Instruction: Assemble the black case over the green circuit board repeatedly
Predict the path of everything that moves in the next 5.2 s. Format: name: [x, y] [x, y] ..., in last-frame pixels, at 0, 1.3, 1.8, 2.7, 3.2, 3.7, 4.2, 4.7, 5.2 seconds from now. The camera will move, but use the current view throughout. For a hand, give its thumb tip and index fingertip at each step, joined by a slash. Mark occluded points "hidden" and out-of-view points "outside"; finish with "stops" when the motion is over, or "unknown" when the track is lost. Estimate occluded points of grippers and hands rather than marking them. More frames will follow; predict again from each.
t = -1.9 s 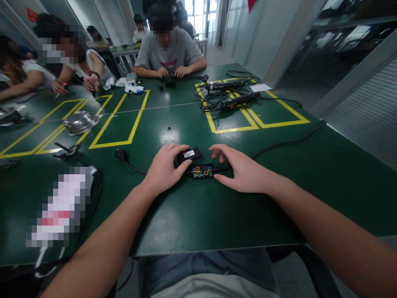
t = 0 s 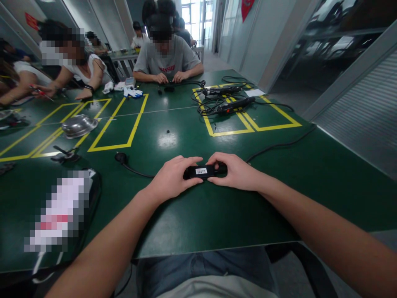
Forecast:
black case cover with white label: [202, 171] [186, 156] [184, 155] stops
green circuit board with power cord: hidden [200, 172] [200, 172] [201, 173] [200, 164] [199, 162] [203, 173] stops
left hand: [200, 180]/[202, 161] [183, 160]/[183, 156] [179, 159]/[181, 156] [190, 176]/[185, 176] [185, 170]/[181, 170] [183, 166]/[182, 167] [185, 176]/[183, 179] stops
right hand: [209, 179]/[208, 171] [209, 177]/[208, 166] [213, 173]/[213, 171] [211, 174]/[214, 172] [218, 166]/[215, 163] [216, 161]/[211, 160] [217, 170]/[218, 171] stops

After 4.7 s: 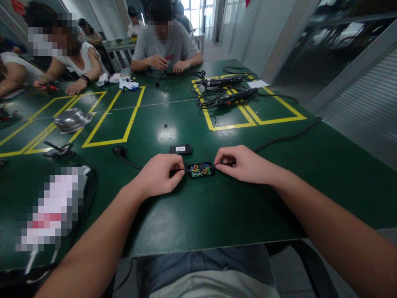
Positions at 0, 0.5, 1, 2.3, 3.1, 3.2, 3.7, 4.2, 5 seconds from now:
black case cover with white label: [181, 150] [181, 150] [181, 150] [201, 168] [200, 166] stops
left hand: [182, 172]/[180, 177] [184, 172]/[182, 175] [183, 172]/[183, 175] [197, 176]/[202, 165] [204, 176]/[197, 169] [205, 176]/[197, 169] [201, 175]/[199, 165] [199, 177]/[195, 168] [199, 175]/[200, 165]
right hand: [215, 167]/[216, 169] [215, 167]/[217, 170] [216, 166]/[217, 170] [209, 176]/[207, 166] [205, 176]/[205, 167] [204, 177]/[204, 167] stops

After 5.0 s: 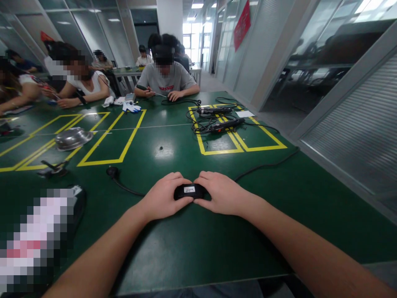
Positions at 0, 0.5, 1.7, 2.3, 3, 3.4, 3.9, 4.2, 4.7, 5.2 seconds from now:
black case cover with white label: [190, 190] [181, 175] [181, 177] [181, 177] [184, 176] [192, 190] stops
left hand: [191, 198]/[192, 188] [180, 180]/[181, 166] [175, 195]/[177, 193] [171, 196]/[173, 199] [183, 182]/[184, 171] [190, 198]/[194, 186] [190, 198]/[194, 187] [190, 198]/[194, 186] [191, 199]/[195, 187] [191, 195]/[196, 187]
right hand: [194, 201]/[194, 189] [200, 201]/[205, 186] [207, 190]/[204, 187] [209, 190]/[210, 194] [211, 193]/[196, 173] [202, 199]/[197, 187] [200, 198]/[198, 188] [201, 199]/[198, 189] [199, 200]/[198, 190] [201, 200]/[200, 184]

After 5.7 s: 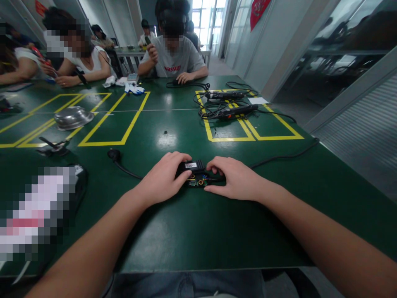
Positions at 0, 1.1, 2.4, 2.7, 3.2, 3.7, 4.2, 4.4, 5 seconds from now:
black case cover with white label: [192, 166] [188, 161] [187, 162] [193, 169] [198, 180] [199, 180] [199, 181] [198, 180] [186, 163]
left hand: [189, 171]/[191, 163] [184, 181]/[184, 183] [184, 168]/[187, 157] [192, 176]/[196, 164] [195, 187]/[202, 177] [195, 189]/[201, 179] [195, 187]/[200, 179] [195, 188]/[200, 179] [182, 169]/[182, 164]
right hand: [206, 189]/[208, 175] [217, 182]/[214, 181] [213, 182]/[215, 186] [216, 187]/[210, 172] [206, 189]/[206, 179] [207, 190]/[206, 180] [207, 189]/[207, 180] [206, 190]/[206, 180] [207, 187]/[206, 171]

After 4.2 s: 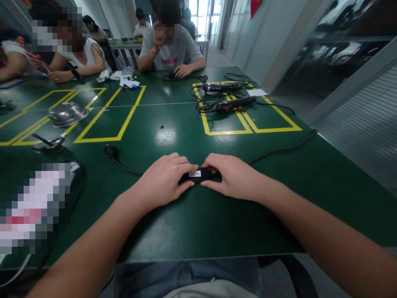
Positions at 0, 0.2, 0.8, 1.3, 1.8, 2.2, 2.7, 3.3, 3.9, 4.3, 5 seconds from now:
black case cover with white label: [195, 175] [195, 174] [183, 157] [184, 158] [184, 158] [184, 158] [184, 158] [182, 158] [192, 174] stops
left hand: [192, 181]/[198, 173] [192, 182]/[197, 172] [179, 163]/[179, 159] [179, 177]/[178, 178] [183, 177]/[180, 180] [178, 179]/[177, 184] [176, 178]/[178, 181] [181, 163]/[185, 154] [190, 181]/[195, 173] stops
right hand: [204, 183]/[204, 174] [203, 184]/[203, 174] [204, 180]/[203, 164] [208, 175]/[208, 175] [209, 177]/[209, 176] [215, 178]/[215, 181] [214, 176]/[216, 180] [208, 176]/[209, 177] [199, 183]/[199, 174] stops

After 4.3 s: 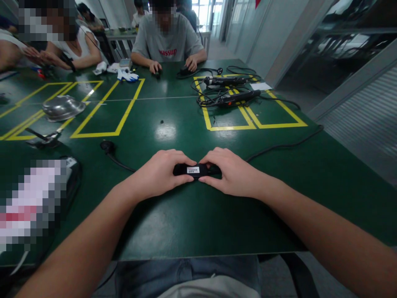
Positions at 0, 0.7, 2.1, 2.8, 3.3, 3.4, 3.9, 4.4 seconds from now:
black case cover with white label: [194, 171] [194, 170] [186, 155] stops
left hand: [191, 178]/[195, 169] [192, 179]/[196, 170] [183, 162]/[183, 157] [182, 162]/[185, 158] [181, 177]/[180, 178] [183, 177]/[182, 179] [182, 174]/[179, 177] [180, 175]/[177, 177]
right hand: [200, 180]/[199, 170] [201, 180]/[200, 170] [205, 178]/[209, 167] [207, 177]/[208, 172] [208, 178]/[209, 176] [208, 179]/[210, 177] [213, 175]/[214, 175] [214, 176]/[217, 177]

